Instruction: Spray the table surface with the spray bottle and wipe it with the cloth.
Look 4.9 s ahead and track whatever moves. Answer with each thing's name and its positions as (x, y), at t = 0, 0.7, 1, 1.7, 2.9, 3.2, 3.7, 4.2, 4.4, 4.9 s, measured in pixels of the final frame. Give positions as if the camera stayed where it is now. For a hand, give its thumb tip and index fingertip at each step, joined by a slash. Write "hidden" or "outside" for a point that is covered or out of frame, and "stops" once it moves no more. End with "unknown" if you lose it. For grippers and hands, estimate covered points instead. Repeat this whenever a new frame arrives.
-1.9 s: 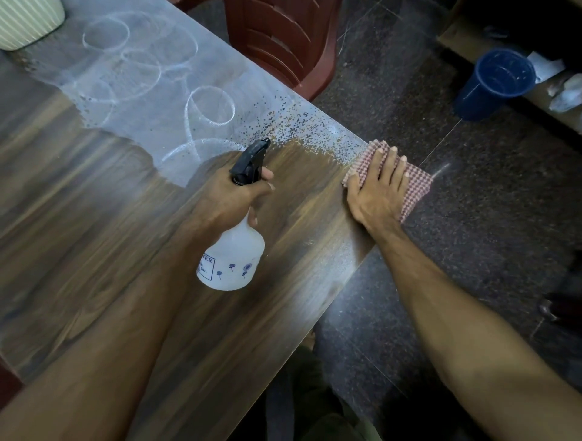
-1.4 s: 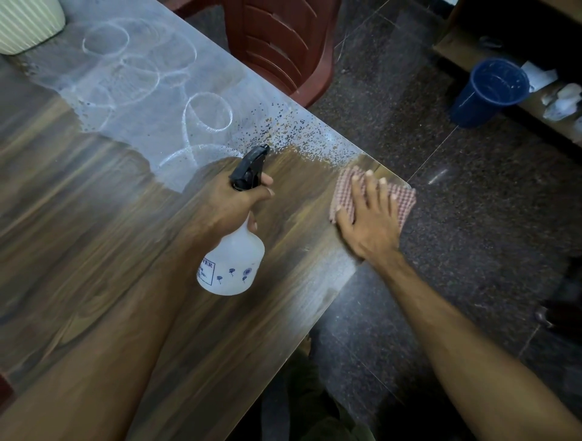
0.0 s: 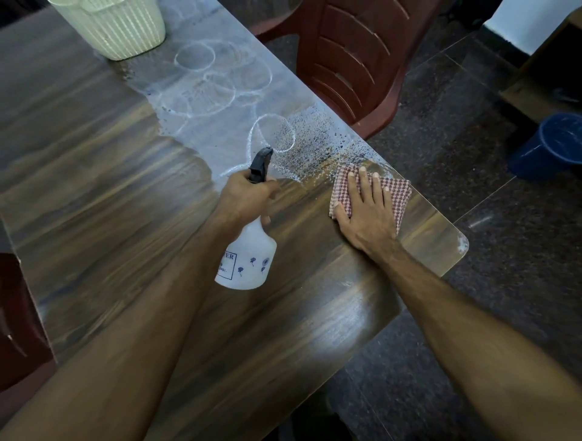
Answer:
white spray bottle with black nozzle: (248, 241) (215, 251) (195, 265) (184, 257) (175, 241) (174, 241) (177, 231) (205, 214) (218, 211) (238, 204)
red and white checkered cloth: (369, 195) (370, 194) (350, 175) (353, 170) (298, 167) (224, 181) (235, 146) (310, 121) (308, 122) (323, 118)
left hand: (276, 190)/(273, 188) (233, 197)/(229, 197) (215, 206)/(212, 199) (203, 201)/(203, 193) (183, 185)/(183, 180) (176, 186)/(178, 180) (180, 176)/(179, 171) (211, 159)/(210, 154) (222, 156)/(221, 152) (246, 150)/(244, 146)
right hand: (339, 204)/(355, 175) (338, 204)/(355, 174) (315, 180)/(337, 154) (318, 172)/(344, 151) (278, 190)/(283, 161) (201, 207)/(199, 175) (209, 164)/(212, 135) (289, 140)/(293, 114) (291, 145)/(290, 119) (303, 133)/(308, 108)

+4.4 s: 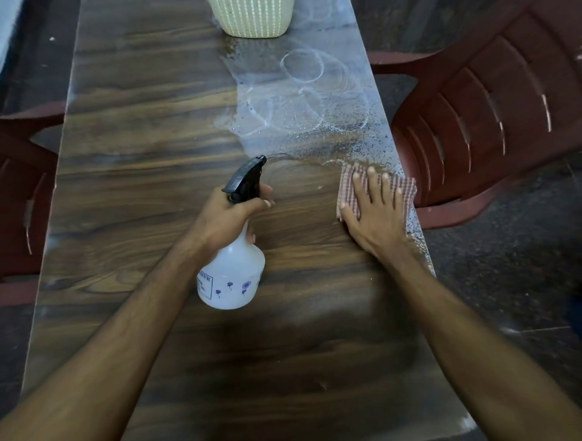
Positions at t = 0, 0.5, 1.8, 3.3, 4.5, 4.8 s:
white spray bottle with black nozzle: (235, 256) (259, 259) (223, 232) (186, 195) (186, 199) (231, 186)
red and white checkered cloth: (376, 193) (394, 194) (370, 155) (264, 156) (282, 194) (288, 192)
left hand: (268, 203)/(270, 196) (295, 209)/(296, 200) (256, 184)/(259, 177) (214, 147)/(217, 144) (216, 146)/(211, 152) (270, 136)/(270, 137)
right hand: (346, 206)/(360, 177) (365, 200)/(385, 174) (335, 155)/(359, 134) (233, 170)/(247, 140) (253, 211)/(266, 179) (251, 210)/(265, 175)

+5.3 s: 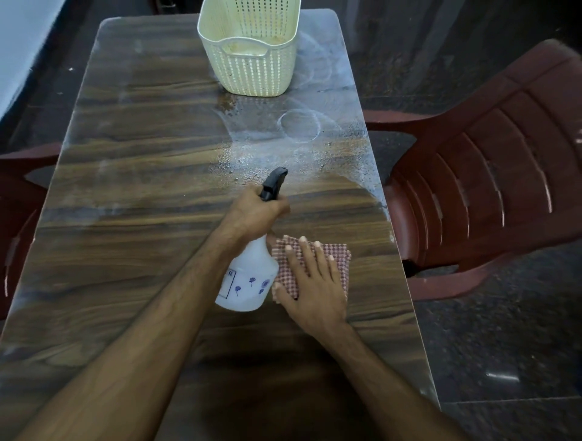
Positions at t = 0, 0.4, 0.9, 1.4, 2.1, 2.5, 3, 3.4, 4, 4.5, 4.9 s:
white spray bottle with black nozzle: (251, 263) (240, 276) (236, 265) (231, 269) (211, 275) (193, 272) (156, 269) (137, 267) (153, 263) (186, 285) (217, 318)
red and white checkered cloth: (312, 265) (364, 186) (362, 192) (327, 245) (316, 231) (277, 196) (270, 186) (207, 168) (220, 209) (285, 247) (322, 219)
left hand: (289, 207)/(287, 205) (274, 218)/(274, 212) (267, 209)/(268, 203) (261, 214)/(261, 208) (237, 218)/(239, 213) (222, 217)/(223, 211) (183, 214)/(187, 209) (167, 211)/(173, 207) (181, 207)/(184, 210) (211, 226)/(218, 218) (234, 255)/(237, 243)
right hand: (277, 284)/(292, 244) (336, 191)/(355, 168) (333, 204)/(348, 177) (302, 266)/(307, 229) (291, 252)/(297, 217) (247, 210)/(260, 180) (238, 196)/(253, 169) (178, 185)/(190, 159) (184, 231)/(191, 198) (263, 268)/(267, 232) (299, 228)/(301, 205)

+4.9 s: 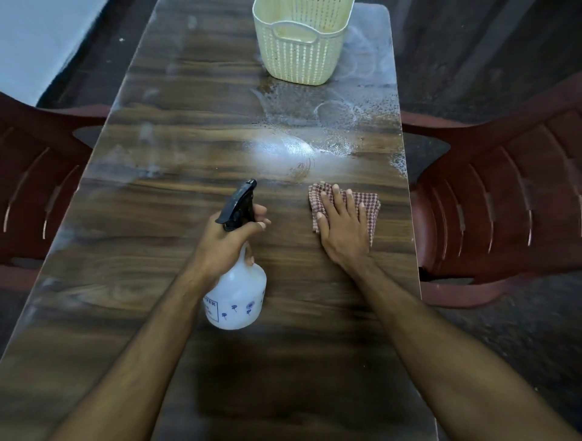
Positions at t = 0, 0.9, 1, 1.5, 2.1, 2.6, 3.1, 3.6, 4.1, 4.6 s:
white spray bottle with black nozzle: (236, 279) (224, 399) (229, 418) outside (555, 428) (562, 264) (568, 170) outside (576, 77) (557, 44)
red and white checkered cloth: (345, 209) (340, 288) (349, 302) (459, 341) outside outside outside outside outside outside
left hand: (260, 225)/(264, 215) (255, 347)/(259, 333) (268, 369)/(272, 354) (430, 418)/(426, 400) outside outside outside outside outside outside
right hand: (321, 214)/(326, 193) (353, 292)/(351, 298) (361, 308)/(356, 307) (479, 340)/(455, 321) outside outside outside outside outside outside

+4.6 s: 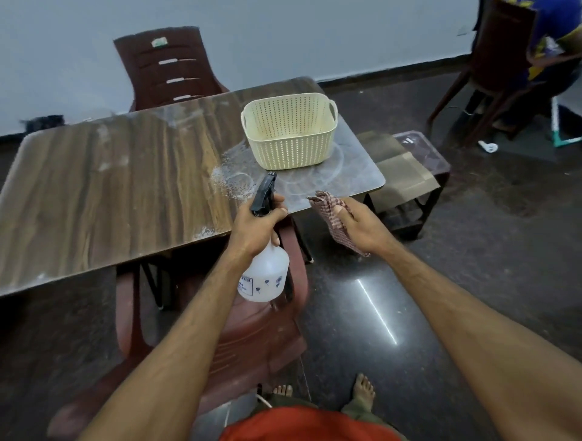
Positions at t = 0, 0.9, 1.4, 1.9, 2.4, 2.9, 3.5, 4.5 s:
white spray bottle with black nozzle: (264, 259) (302, 197) (269, 108) (272, 111) (274, 138) stops
red and white checkered cloth: (333, 221) (350, 163) (312, 78) (287, 104) (303, 137) (312, 114) stops
cream plastic basket: (289, 130) (289, 130) (289, 130) (289, 130) (289, 130) (289, 130) (291, 130) (200, 145)
left hand: (283, 209)/(281, 204) (306, 148)/(306, 141) (271, 60)/(267, 56) (273, 73)/(264, 68) (282, 112)/(270, 106) (269, 128)/(265, 112) (241, 123)/(235, 121) (162, 166)/(162, 162)
right hand: (336, 208)/(331, 207) (346, 154)/(339, 158) (309, 69)/(304, 76) (290, 108)/(289, 112) (305, 145)/(302, 147) (307, 104)/(307, 108) (326, 107)/(331, 115) (219, 101)/(214, 106)

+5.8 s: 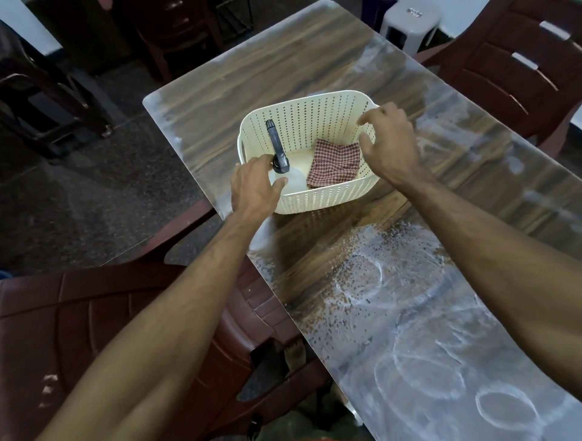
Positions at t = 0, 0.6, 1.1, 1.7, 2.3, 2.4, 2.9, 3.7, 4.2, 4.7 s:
white spray bottle with black nozzle: (285, 175) (281, 166) (283, 168) (286, 157) (343, 332) (343, 357) (343, 403) (351, 419) (340, 384) (330, 351)
red and white checkered cloth: (334, 164) (323, 165) (319, 162) (356, 101) (468, 258) (486, 272) (536, 306) (543, 325) (491, 317) (428, 315)
left hand: (284, 173)/(274, 159) (291, 163)/(279, 161) (289, 163)/(281, 164) (282, 98)/(276, 93) (384, 259)/(364, 252) (387, 291)/(356, 286) (396, 341)/(366, 336) (405, 359)/(374, 338) (373, 316)/(361, 304) (354, 280)/(352, 272)
right hand: (362, 133)/(362, 119) (339, 179)/(332, 160) (326, 174)/(327, 169) (361, 83)/(358, 89) (484, 221)/(478, 230) (502, 237)/(495, 245) (548, 273)/(540, 277) (521, 332)/(535, 320) (462, 312)/(470, 289) (402, 326)/(405, 291)

